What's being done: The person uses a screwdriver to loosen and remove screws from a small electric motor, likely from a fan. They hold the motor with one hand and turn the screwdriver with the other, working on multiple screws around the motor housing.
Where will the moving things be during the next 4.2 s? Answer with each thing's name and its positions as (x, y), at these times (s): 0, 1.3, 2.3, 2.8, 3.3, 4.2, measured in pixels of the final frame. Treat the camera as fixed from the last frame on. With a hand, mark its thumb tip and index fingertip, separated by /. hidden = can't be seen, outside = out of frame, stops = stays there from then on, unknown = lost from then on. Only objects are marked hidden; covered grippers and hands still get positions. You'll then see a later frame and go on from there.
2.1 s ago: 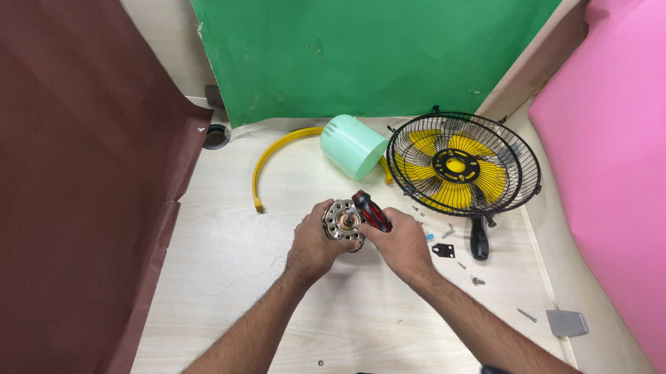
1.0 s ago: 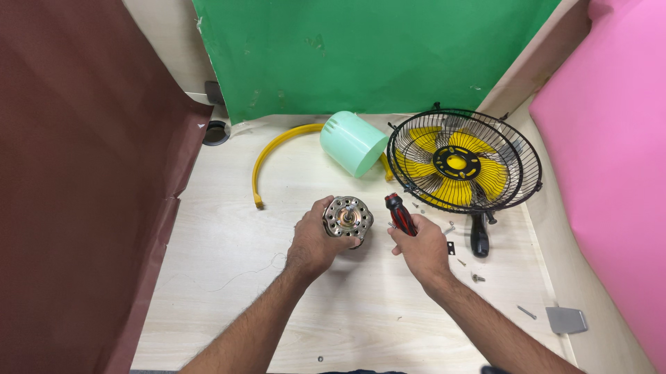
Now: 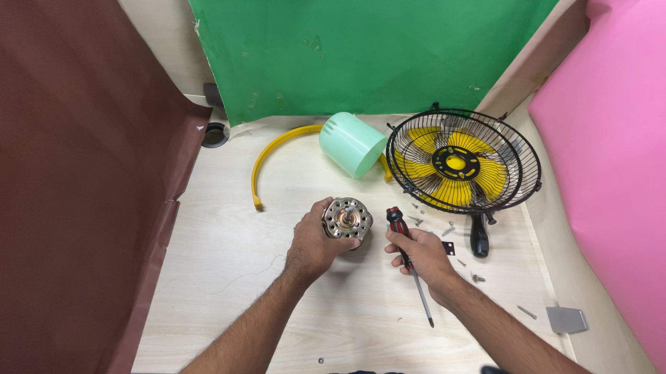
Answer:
small metal fan motor: (347, 220) (347, 219) (343, 211) (337, 208) (332, 208) (340, 210)
red and black screwdriver: (407, 255) (410, 199) (398, 220) (391, 238) (389, 242) (387, 246)
left hand: (358, 244)/(330, 204) (348, 226)/(329, 239) (346, 225)/(323, 197) (343, 230)/(320, 195) (344, 230)/(314, 191) (350, 218)/(334, 190)
right hand: (389, 235)/(389, 243) (423, 211)/(420, 199) (422, 231)/(418, 221) (411, 264)/(414, 245) (408, 264)/(402, 247) (395, 258)/(387, 264)

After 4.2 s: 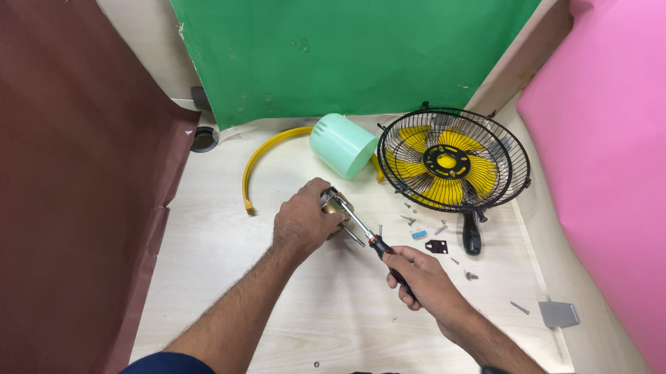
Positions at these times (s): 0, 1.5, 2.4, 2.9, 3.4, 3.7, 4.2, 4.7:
right hand: (387, 258)/(380, 264) (389, 240)/(377, 261) (377, 256)/(383, 258) (377, 243)/(380, 264) (367, 255)/(381, 253) (364, 250)/(376, 255) (370, 243)/(375, 258) (374, 243)/(375, 265)

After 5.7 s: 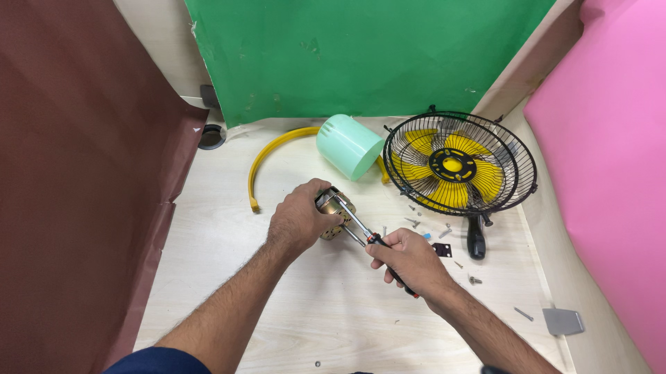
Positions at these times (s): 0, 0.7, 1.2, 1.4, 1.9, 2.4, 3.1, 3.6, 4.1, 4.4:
right hand: (369, 250)/(380, 254) (368, 250)/(381, 250) (373, 245)/(376, 258) (368, 250)/(381, 252) (371, 246)/(378, 258) (375, 240)/(376, 261) (372, 242)/(380, 264) (378, 235)/(377, 258) (374, 239)/(374, 259) (367, 247)/(378, 256)

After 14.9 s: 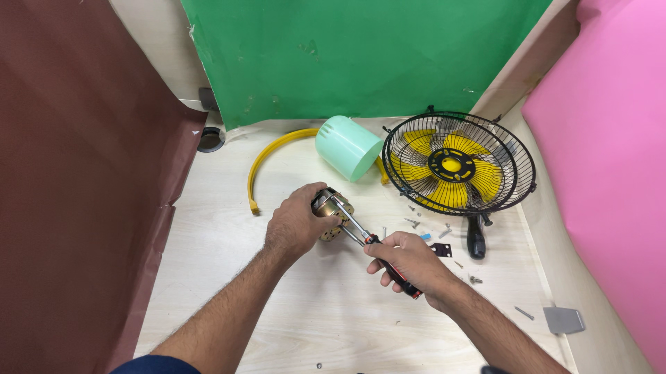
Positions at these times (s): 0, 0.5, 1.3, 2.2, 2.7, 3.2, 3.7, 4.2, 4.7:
right hand: (368, 248)/(379, 258) (373, 241)/(372, 259) (372, 247)/(381, 257) (372, 246)/(380, 257) (373, 248)/(380, 255) (373, 244)/(381, 257) (375, 241)/(379, 259) (370, 248)/(381, 253) (377, 238)/(376, 257)

